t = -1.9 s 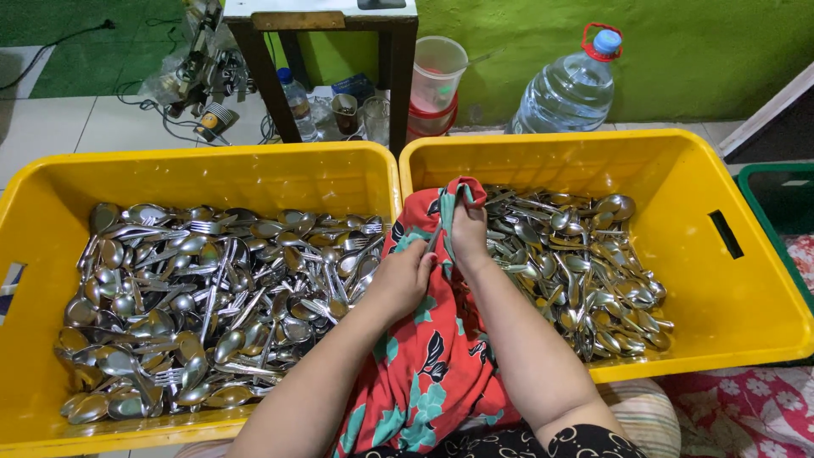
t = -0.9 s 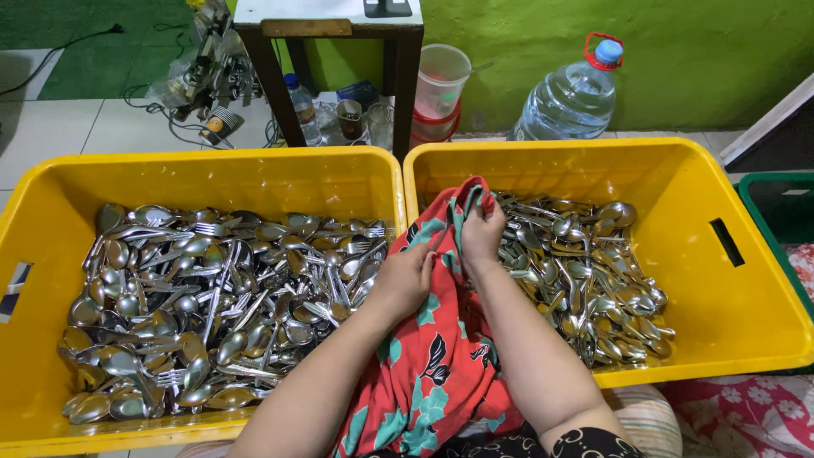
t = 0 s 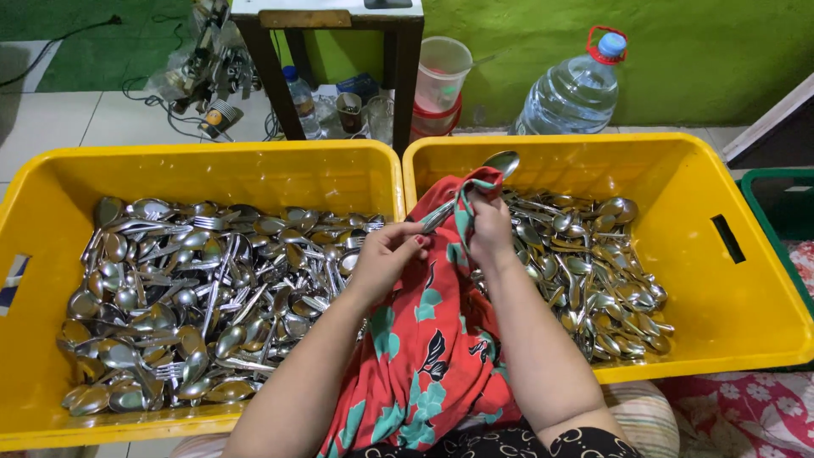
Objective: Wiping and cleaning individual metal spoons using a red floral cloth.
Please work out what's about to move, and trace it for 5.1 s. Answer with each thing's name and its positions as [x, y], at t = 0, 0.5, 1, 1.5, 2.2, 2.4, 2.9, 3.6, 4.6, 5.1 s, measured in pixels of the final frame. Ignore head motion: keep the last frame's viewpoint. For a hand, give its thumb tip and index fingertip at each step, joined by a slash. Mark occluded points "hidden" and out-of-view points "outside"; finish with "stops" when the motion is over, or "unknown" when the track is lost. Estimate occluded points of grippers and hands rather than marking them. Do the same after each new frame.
metal spoon: [468, 193] [466, 192] [456, 181] hidden hidden hidden hidden hidden hidden hidden
left hand: [422, 240]/[428, 228] [416, 234]/[414, 234] [407, 233]/[394, 227] [431, 239]/[414, 202] [383, 214]/[373, 207] [384, 217]/[371, 224] [366, 205]/[346, 209] [409, 225]/[402, 207] [350, 287]/[336, 267] [333, 283]/[335, 283]
right hand: [467, 193]/[472, 184] [449, 199]/[457, 194] [410, 234]/[418, 216] [459, 195]/[455, 204] [438, 205]/[444, 201] [449, 200]/[449, 201] [416, 250]/[409, 234] [432, 224]/[448, 188] [460, 190]/[435, 206] [443, 195]/[421, 200]

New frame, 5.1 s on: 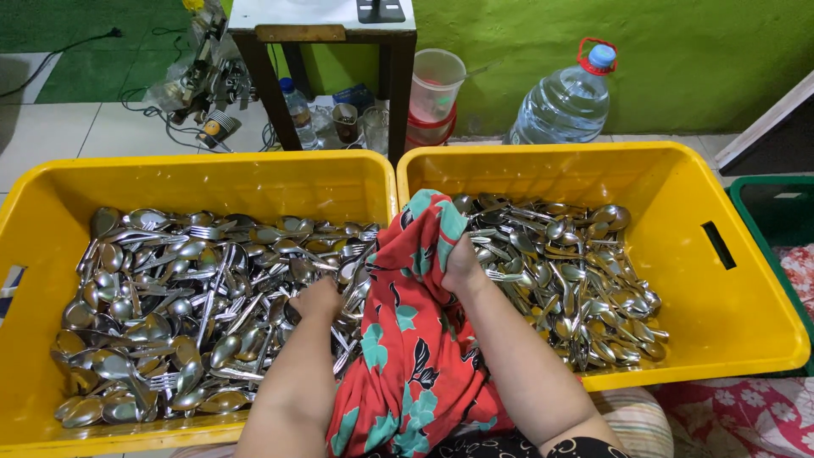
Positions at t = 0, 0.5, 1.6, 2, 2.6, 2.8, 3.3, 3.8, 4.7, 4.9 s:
red floral cloth: [412, 331] [414, 335] [421, 345] [422, 343] stops
metal spoon: hidden [329, 230] [426, 243] [420, 219] [431, 245] [432, 234] [418, 215] [425, 243] [419, 241] [426, 240]
left hand: [331, 293]/[333, 293] [334, 236]/[325, 220] [416, 262]/[419, 274] [409, 250]/[414, 272] [426, 261]/[426, 280] [422, 259]/[424, 280] [407, 249]/[412, 274] [422, 258]/[423, 274] [419, 251]/[418, 264] [421, 253]/[420, 268]
right hand: [440, 206]/[418, 211] [441, 209]/[422, 213] [449, 208]/[443, 222] [428, 225]/[424, 210] [436, 211]/[443, 199] [457, 204]/[450, 203] [418, 232]/[418, 224] [428, 214]/[436, 206] [421, 218]/[427, 202] [433, 212]/[445, 196]

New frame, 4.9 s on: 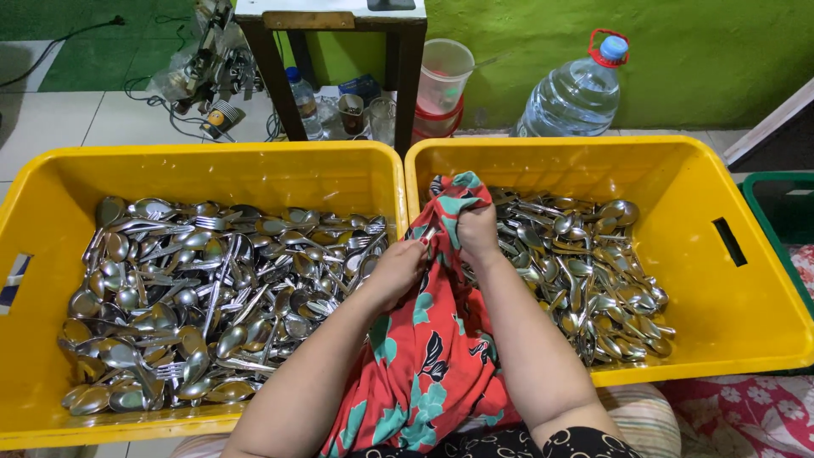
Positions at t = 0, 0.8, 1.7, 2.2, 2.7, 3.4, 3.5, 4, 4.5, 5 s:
metal spoon: [431, 232] [426, 216] [432, 234] [429, 203] [455, 202] [453, 195] [452, 195] [438, 179] hidden hidden
left hand: [426, 245]/[425, 260] [419, 241]/[420, 269] [429, 246]/[426, 270] [412, 236]/[416, 265] [423, 232]/[424, 244] [421, 231]/[418, 241] [417, 229]/[416, 241] [424, 233]/[413, 242] [431, 236]/[422, 233] [413, 236]/[419, 244]
right hand: [438, 203]/[451, 187] [457, 209]/[441, 211] [475, 197]/[461, 213] [426, 233]/[416, 211] [464, 206]/[458, 195] [442, 202]/[445, 215] [435, 208]/[440, 212] [429, 216]/[426, 209] [481, 181]/[452, 186] [502, 170]/[482, 185]

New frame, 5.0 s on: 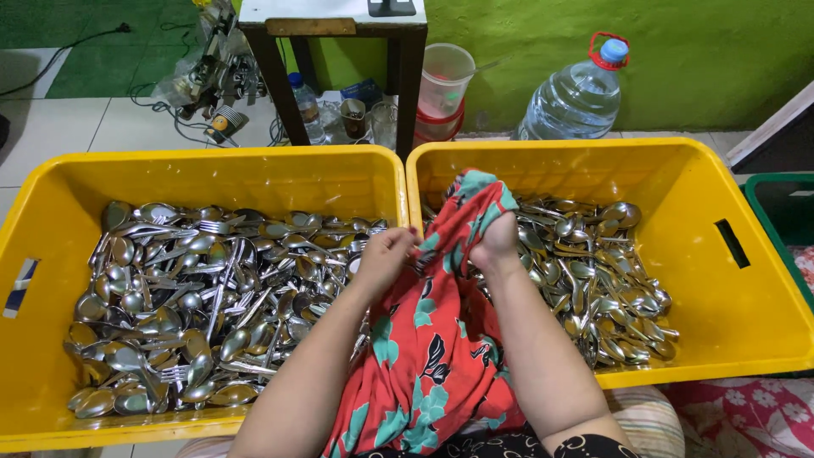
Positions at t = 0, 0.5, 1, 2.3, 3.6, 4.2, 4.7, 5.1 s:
metal spoon: hidden hidden hidden [410, 202] [426, 235] [426, 222] [425, 210] [433, 234]
left hand: [413, 238]/[419, 247] [370, 309]/[355, 285] [344, 272]/[332, 274] [397, 225]/[408, 239] [424, 243]/[430, 256] [421, 247]/[428, 258] [408, 238]/[414, 251] [426, 246]/[431, 260]
right hand: [500, 172]/[480, 187] [482, 186]/[458, 193] [467, 192]/[438, 186] [433, 198]/[432, 186] [448, 213]/[445, 195] [450, 210]/[443, 204] [423, 227]/[425, 212] [454, 203]/[458, 191]

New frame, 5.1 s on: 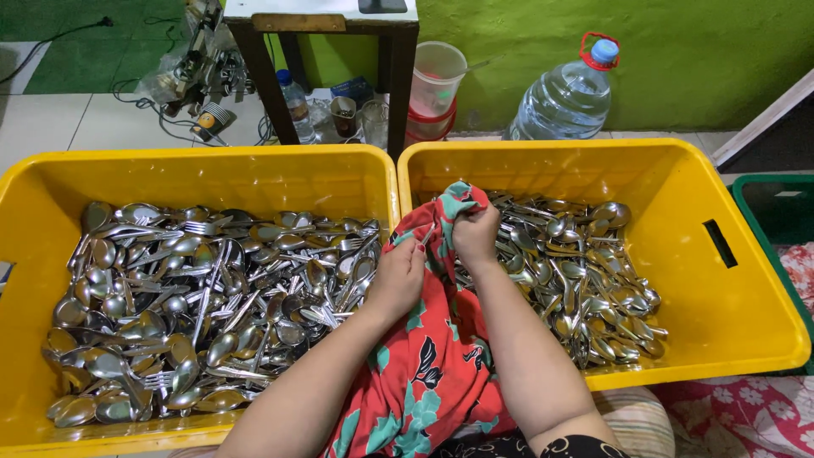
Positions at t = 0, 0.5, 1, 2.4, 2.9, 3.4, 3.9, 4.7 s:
metal spoon: [427, 235] [423, 227] [438, 210] hidden hidden hidden hidden hidden
left hand: [420, 248]/[426, 262] [404, 241]/[409, 255] [400, 238]/[406, 252] [441, 256]/[424, 228] [387, 224]/[374, 222] [365, 211]/[356, 213] [380, 216]/[380, 221] [368, 211]/[376, 220]
right hand: [448, 204]/[452, 192] [468, 206]/[460, 199] [418, 225]/[415, 222] [474, 190]/[460, 202] [501, 179]/[476, 172] [451, 231]/[444, 209] [519, 173]/[489, 203] [493, 189]/[496, 186]

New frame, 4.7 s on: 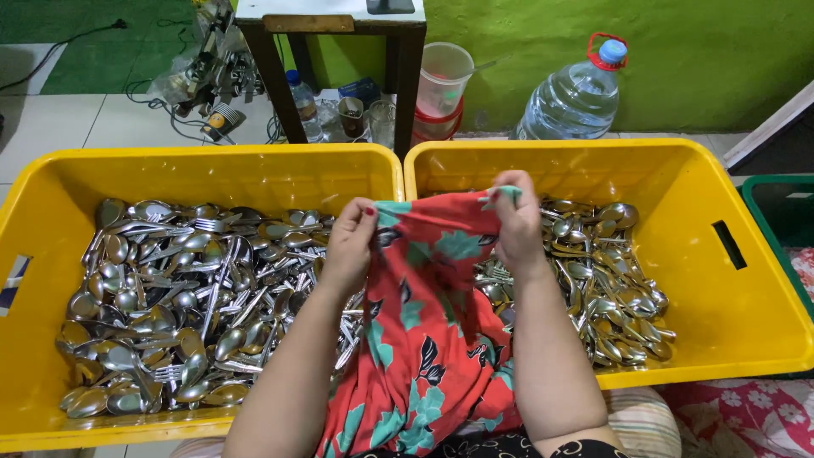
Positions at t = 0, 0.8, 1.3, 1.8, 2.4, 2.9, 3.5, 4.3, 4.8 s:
red floral cloth: [426, 324] [422, 343] [424, 337] [422, 330] [421, 327] [414, 329] [411, 329] [432, 337] [415, 337]
left hand: [372, 208]/[381, 217] [401, 251]/[405, 242] [386, 236]/[386, 233] [384, 226]/[374, 218] [373, 210]/[377, 217] [355, 199]/[347, 208] [343, 196]/[337, 205] [440, 311]/[448, 307] [358, 299]/[351, 274]
right hand: [496, 186]/[499, 183] [450, 243]/[457, 242] [443, 228]/[447, 214] [460, 222]/[477, 226] [479, 189]/[464, 210] [437, 256]/[423, 256] [439, 222]/[426, 209] [449, 215]/[460, 215] [400, 242]/[411, 221]

